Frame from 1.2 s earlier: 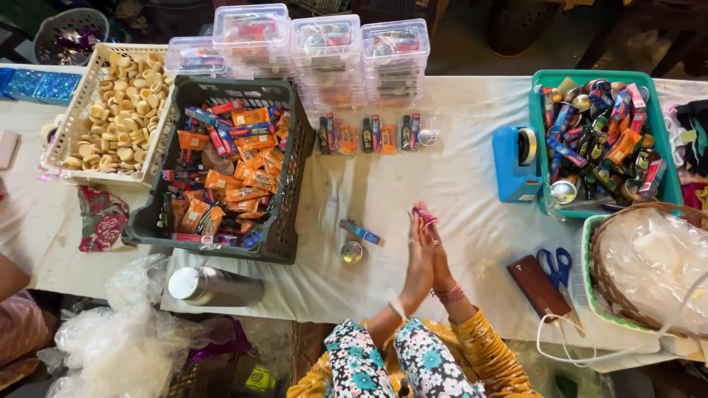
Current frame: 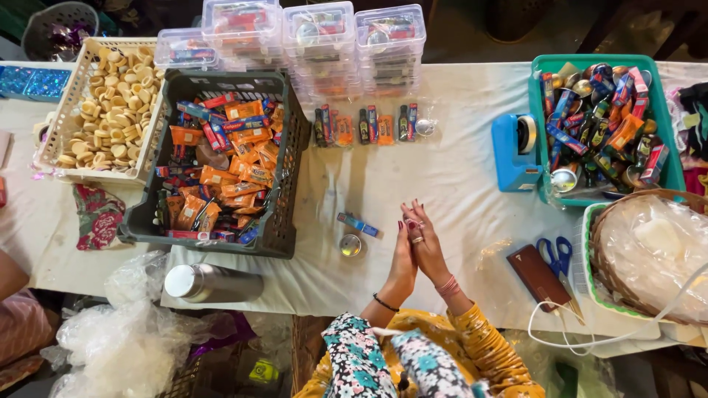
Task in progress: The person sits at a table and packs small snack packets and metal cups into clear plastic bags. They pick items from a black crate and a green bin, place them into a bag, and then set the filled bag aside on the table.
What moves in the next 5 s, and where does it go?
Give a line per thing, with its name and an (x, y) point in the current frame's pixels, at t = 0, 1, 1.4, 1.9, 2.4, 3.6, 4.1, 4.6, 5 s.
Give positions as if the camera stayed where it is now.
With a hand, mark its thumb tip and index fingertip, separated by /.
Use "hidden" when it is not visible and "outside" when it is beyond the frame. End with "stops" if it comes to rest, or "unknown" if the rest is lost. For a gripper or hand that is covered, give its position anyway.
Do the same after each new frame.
small orange packet: hidden (424, 269) (424, 260) (425, 248) (381, 220) hidden (394, 234) (394, 227) (404, 238)
small dark red cloth: hidden hidden (408, 235) (437, 223) (400, 241) (396, 228) (412, 233) (416, 229) (418, 236)
left hand: (397, 223)/(409, 211) (422, 239)/(406, 223) (410, 232)/(383, 218) (420, 245)/(422, 247) (391, 226)/(385, 221) (392, 238)/(396, 225) (393, 238)/(393, 229) (390, 226)/(378, 214) (399, 238)/(395, 224)
right hand: (409, 228)/(401, 209) (415, 224)/(410, 214) (408, 237)/(409, 230) (436, 219)/(427, 229) (408, 238)/(397, 224) (398, 238)/(400, 214) (413, 226)/(406, 226) (421, 225)/(409, 222) (412, 229)/(406, 236)

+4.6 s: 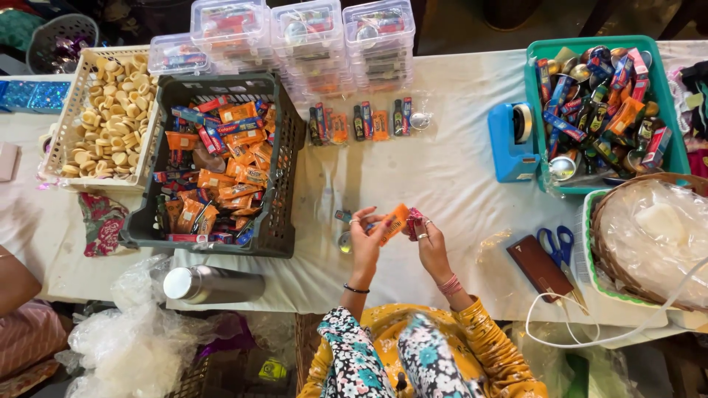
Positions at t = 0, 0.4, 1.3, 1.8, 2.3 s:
small orange packet: (393, 223) (403, 235) (404, 248) (414, 244) (387, 224)
small dark red cloth: (415, 224) (416, 231) (408, 238) (425, 231) (412, 237)
left hand: (388, 223)/(376, 211) (397, 234)/(393, 221) (401, 238)/(410, 232) (412, 240)/(419, 244) (391, 226)/(387, 219)
right hand: (419, 221)/(408, 218) (410, 225)/(404, 232) (419, 221)/(406, 214) (426, 218)/(415, 219) (409, 228)/(404, 229)

